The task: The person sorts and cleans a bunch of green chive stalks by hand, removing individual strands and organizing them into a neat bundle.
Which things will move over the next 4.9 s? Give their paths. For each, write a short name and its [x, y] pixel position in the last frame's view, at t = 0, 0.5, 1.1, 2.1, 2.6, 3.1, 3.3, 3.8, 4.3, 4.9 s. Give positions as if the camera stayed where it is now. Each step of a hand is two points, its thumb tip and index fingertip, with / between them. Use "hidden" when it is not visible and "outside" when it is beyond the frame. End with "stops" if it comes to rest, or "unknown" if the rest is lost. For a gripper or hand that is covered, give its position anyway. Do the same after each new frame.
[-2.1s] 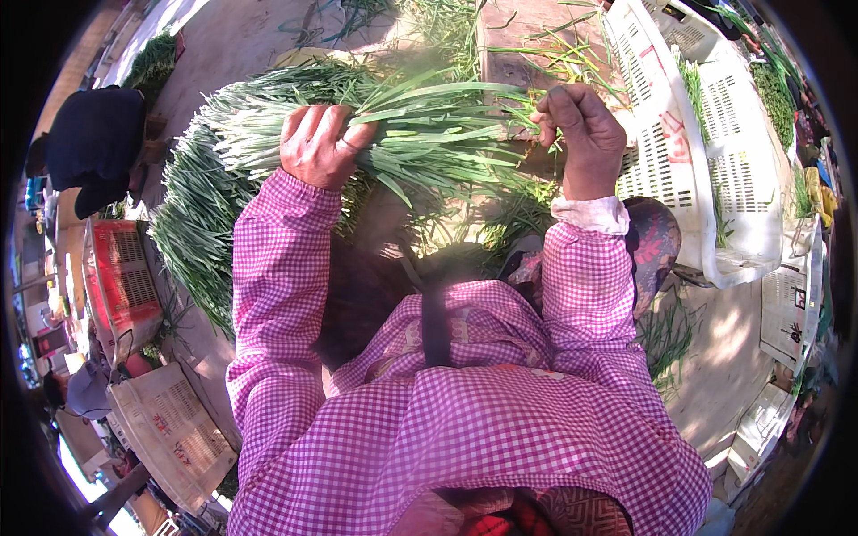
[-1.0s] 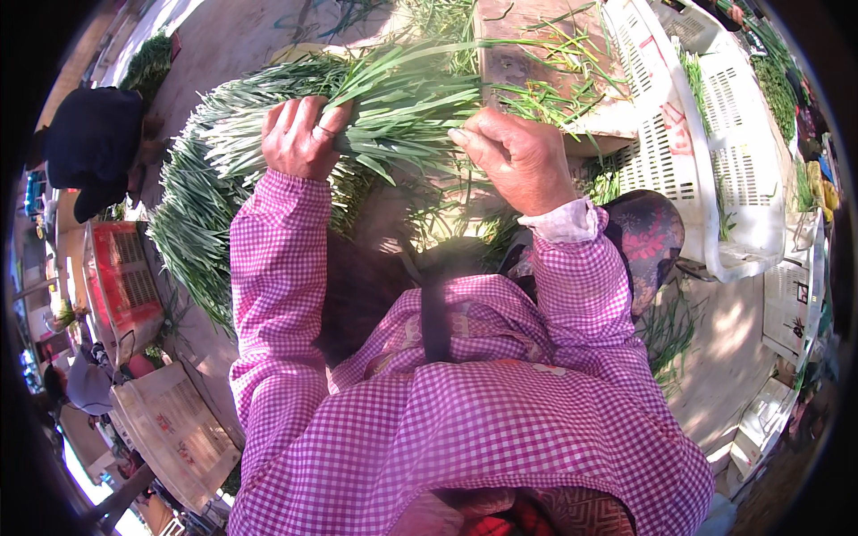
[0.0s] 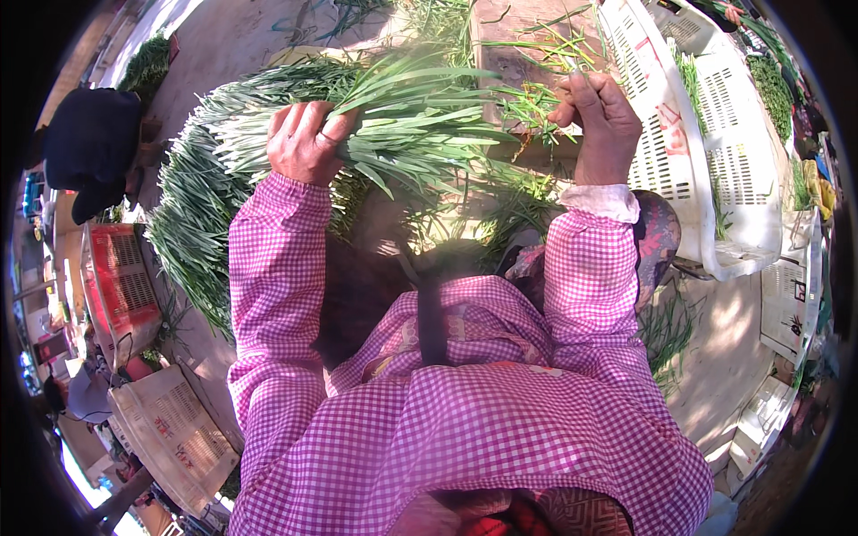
bunch of green chives: [357, 127] [353, 129] [381, 180] [486, 135] [439, 162] [426, 182] [394, 181] [353, 180] [351, 174] [356, 171]
left hand: [345, 121]/[358, 104] [338, 119]/[353, 100] [408, 195]/[420, 197] [436, 233]/[479, 230] [462, 195]/[435, 143] [428, 178]/[435, 165] [388, 160]/[393, 156] [323, 161]/[334, 150] [328, 166]/[349, 137] [321, 163]/[336, 138]
right hand: [573, 76]/[564, 83] [490, 118]/[492, 121] [459, 108]/[452, 92] [528, 105]/[475, 99] [431, 126]/[435, 95] [402, 157]/[424, 84] [425, 124]/[436, 79] [430, 208]/[421, 195] [421, 196]/[425, 176] [427, 167]/[427, 156]

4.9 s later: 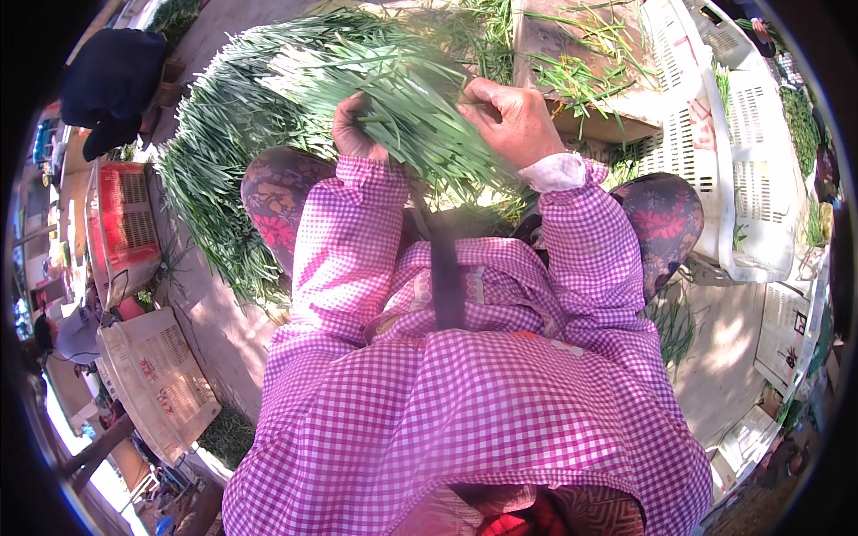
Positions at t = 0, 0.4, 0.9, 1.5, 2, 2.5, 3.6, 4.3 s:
bunch of green chives: [386, 110] [382, 109] [295, 117] [159, 162] hidden hidden hidden hidden
left hand: [352, 97]/[370, 76] [350, 97]/[382, 63] [270, 109]/[285, 89] [164, 156]/[169, 152] [198, 172]/[188, 177] [230, 190]/[228, 177] [248, 139]/[246, 140] [257, 99]/[251, 98]
right hand: [464, 109]/[464, 100] [453, 127]/[453, 118] [509, 76]/[505, 73] [463, 165]/[462, 166] [460, 174]/[460, 177] [446, 172]/[449, 176] [454, 177]/[457, 179] [456, 174]/[458, 177]

